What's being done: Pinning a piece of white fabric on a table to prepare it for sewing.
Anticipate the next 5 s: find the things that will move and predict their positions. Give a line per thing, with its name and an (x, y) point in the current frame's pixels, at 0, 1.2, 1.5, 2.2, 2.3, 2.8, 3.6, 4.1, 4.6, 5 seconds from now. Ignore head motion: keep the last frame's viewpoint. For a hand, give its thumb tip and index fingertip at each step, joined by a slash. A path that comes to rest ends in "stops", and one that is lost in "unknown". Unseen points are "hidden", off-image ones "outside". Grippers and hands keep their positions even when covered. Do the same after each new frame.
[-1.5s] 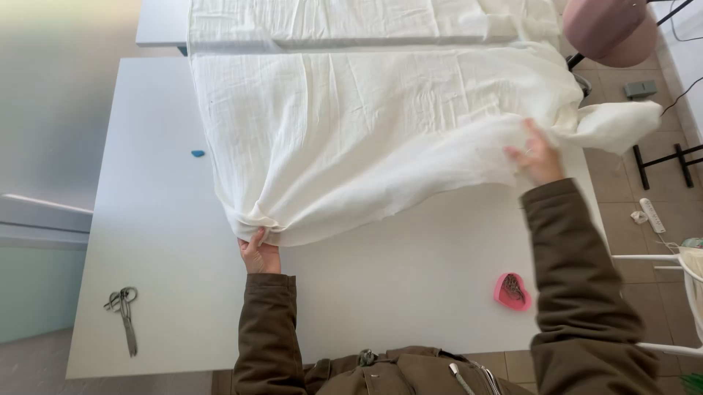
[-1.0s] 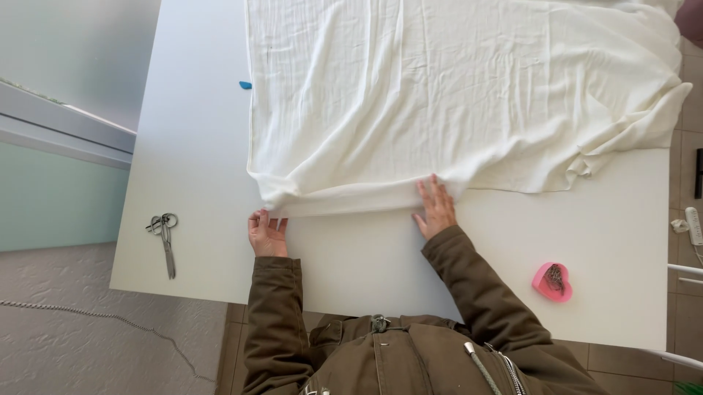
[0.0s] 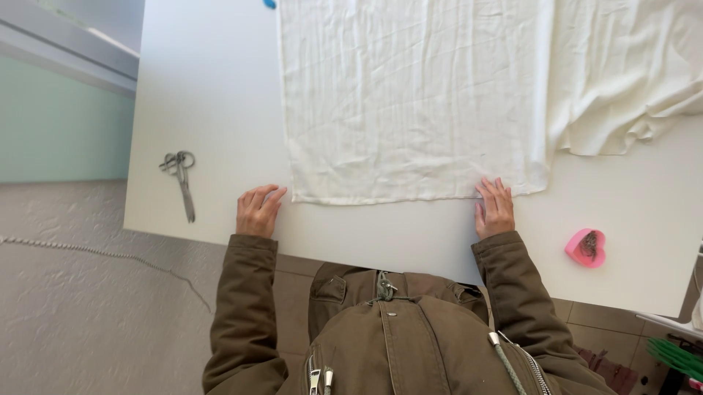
white fabric: (439, 77) (441, 119) (451, 126) (436, 144) (439, 144) (446, 145) (476, 132) (467, 133) (460, 130) (462, 129)
pink heart-shaped pin box: (585, 248) (585, 248) (589, 267) (543, 260) (545, 264) (543, 253) stops
left hand: (280, 207)/(284, 195) (258, 227)/(271, 212) (314, 213)/(299, 181) (304, 192)/(289, 191) (304, 190)/(296, 187) (302, 184)/(300, 178) (311, 191)/(311, 187) (315, 199)/(315, 191) (321, 196)/(316, 192) (322, 198)/(318, 194)
right hand: (478, 205)/(475, 186) (500, 234)/(505, 220) (547, 264)/(586, 248) (532, 261)/(540, 253) (531, 263)/(536, 255) (555, 264)/(556, 263) (377, 211)/(377, 210) (372, 211)/(373, 202) (338, 194)/(335, 192) (333, 195)/(334, 190)

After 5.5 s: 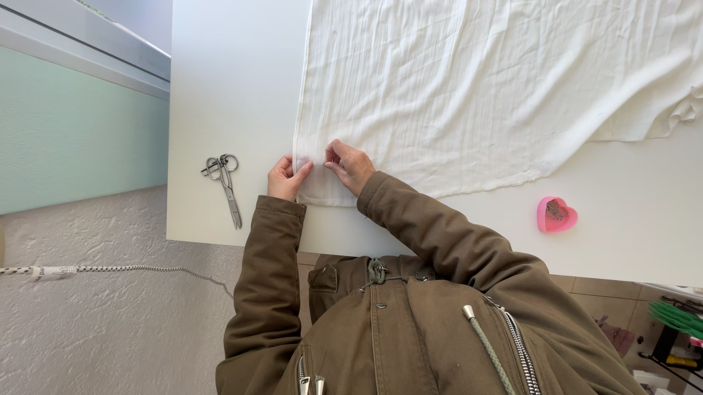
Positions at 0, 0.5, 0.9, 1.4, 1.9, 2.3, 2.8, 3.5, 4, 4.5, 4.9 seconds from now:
white fabric: (467, 82) (464, 87) (461, 88) (461, 88) (461, 88) (461, 88) (465, 91) (485, 116) (498, 119) stops
pink heart-shaped pin box: (556, 215) (556, 215) (556, 215) (556, 215) (556, 215) (556, 215) (556, 215) (556, 205) (547, 217) (554, 230) (575, 230)
left hand: (309, 165)/(305, 157) (306, 169)/(301, 159) (319, 186)/(313, 164) (362, 194)/(336, 159) (381, 195)/(363, 158) (381, 194)/(361, 158) (376, 194)/(353, 159) (337, 183)/(319, 149) (417, 209)/(418, 176) (434, 221)/(432, 190) (429, 220)/(428, 189)
right hand: (326, 164)/(331, 157) (349, 153)/(350, 148) (370, 177)/(372, 173) (383, 162)/(386, 159) (383, 158)/(381, 156) (378, 160)/(381, 159) (454, 149)/(453, 139) (536, 199)/(547, 180) (535, 241)/(540, 231) (534, 231)/(540, 226) (551, 232)/(557, 228)

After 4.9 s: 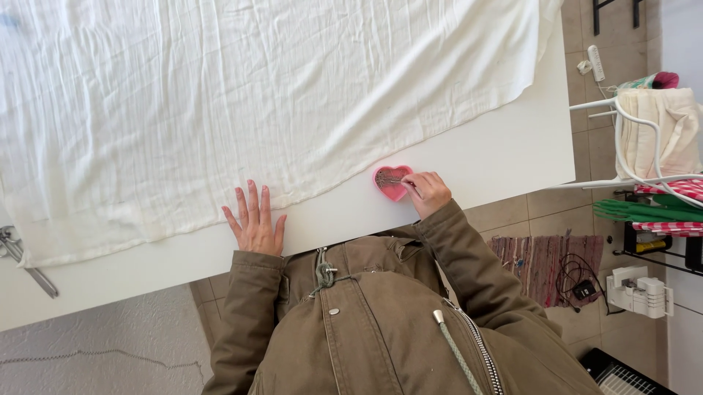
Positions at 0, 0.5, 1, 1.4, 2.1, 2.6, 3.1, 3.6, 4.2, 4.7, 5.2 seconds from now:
white fabric: (264, 104) (264, 104) (264, 104) (264, 104) (264, 104) (264, 104) (264, 104) (264, 104) (282, 93) (285, 98) (285, 98)
bunch of metal sewing pins: (400, 181) (404, 185) (276, 202) (266, 188) (237, 171) (237, 171) (236, 174) hidden hidden hidden hidden
left hand: (284, 216)/(263, 187) (298, 214)/(289, 186) (273, 205)/(270, 201) (225, 206)/(221, 197) (243, 202)/(228, 176) (243, 202)/(228, 176) (241, 200)/(227, 174) (241, 200)/(216, 173) (241, 199)/(216, 172) (270, 206)/(247, 174) (292, 202)/(277, 169)
right hand: (406, 183)/(406, 178) (411, 185)/(417, 169) (280, 196)/(278, 194) (268, 189)/(266, 185) (241, 172)/(239, 169) (245, 171)/(241, 170) (242, 174)/(239, 171) (280, 186)/(276, 181) (288, 183)/(286, 178) (308, 170)/(309, 166) (295, 164)/(291, 161)

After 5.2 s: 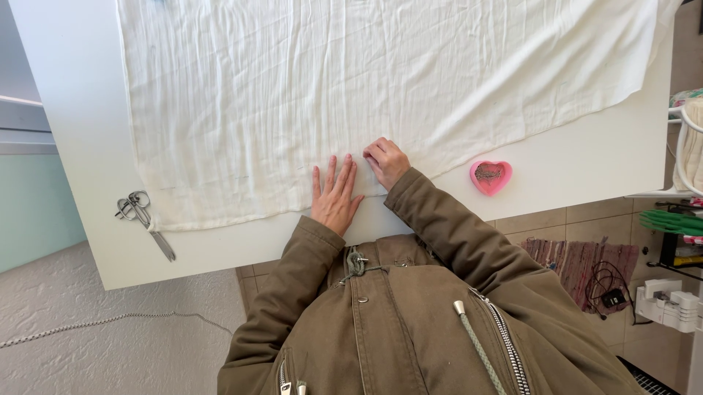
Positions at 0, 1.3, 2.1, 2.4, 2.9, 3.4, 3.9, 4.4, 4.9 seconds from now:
white fabric: (368, 93) (368, 93) (377, 91) (377, 97) (381, 98) (381, 98) (381, 98) (365, 110) (375, 106)
left hand: (363, 197)/(353, 163) (356, 195)/(348, 164) (331, 193)/(318, 163) (333, 197)/(316, 164) (340, 204)/(335, 172) (359, 203)/(352, 183) (359, 191)/(354, 191) (250, 176)/(258, 185) (221, 164)/(229, 172)
right hand: (368, 158)/(366, 155) (367, 160)/(369, 151) (352, 183)/(355, 179) (362, 177)/(358, 172) (356, 186)/(356, 182) (370, 188)/(369, 185) (475, 161)/(471, 156) (562, 107)/(571, 109) (541, 189)/(548, 192)

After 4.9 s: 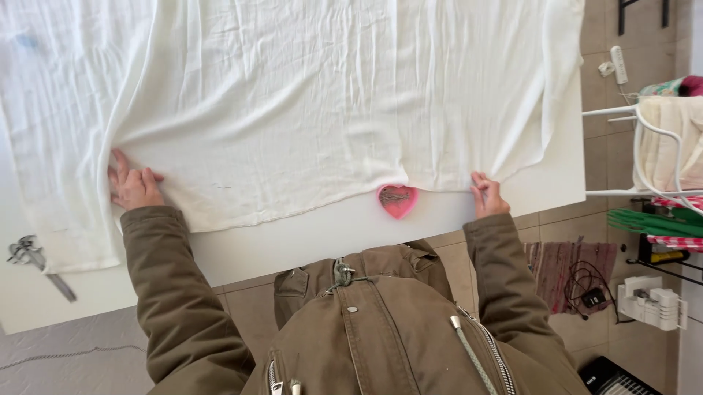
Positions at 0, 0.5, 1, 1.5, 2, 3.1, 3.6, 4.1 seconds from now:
white fabric: (302, 110) (295, 117) (288, 120) (290, 117) (294, 118) (291, 109) (290, 109) (286, 105)
pink heart-shaped pin box: (397, 201) (397, 201) (356, 223) (351, 219) stops
left hand: (152, 170)/(162, 179) (189, 168)/(195, 173) (328, 229)/(318, 232) (336, 233)/(326, 234) (279, 209)/(276, 214) (299, 173)/(292, 180) (236, 187)/(236, 196) (324, 204)/(317, 202)
right hand: (472, 188)/(479, 189) (444, 189)/(449, 189) (378, 239)/(381, 232) (434, 188)/(438, 185) (456, 177)/(459, 174) (331, 220)/(314, 208) (358, 164)/(359, 160) (334, 167)/(333, 164)

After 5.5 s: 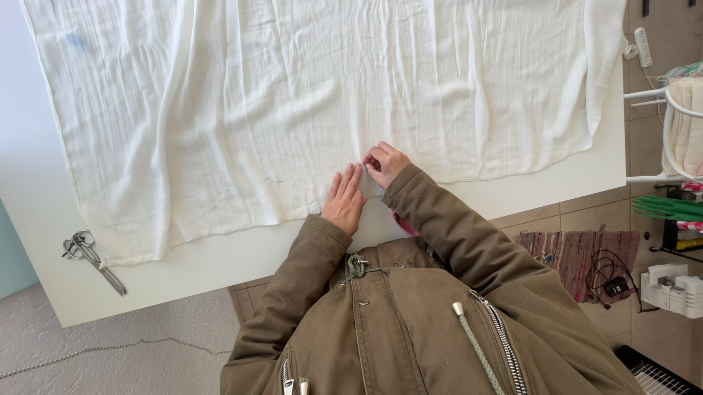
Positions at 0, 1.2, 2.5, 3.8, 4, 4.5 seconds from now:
left hand: (362, 198)/(355, 199) (380, 205)/(378, 204) (348, 212)/(372, 192) (376, 190)/(383, 166) stops
right hand: (368, 164)/(368, 161) (417, 183)/(417, 180) (400, 192)/(397, 188) (400, 154)/(395, 150) (397, 155)/(391, 151) (394, 155)/(390, 152)

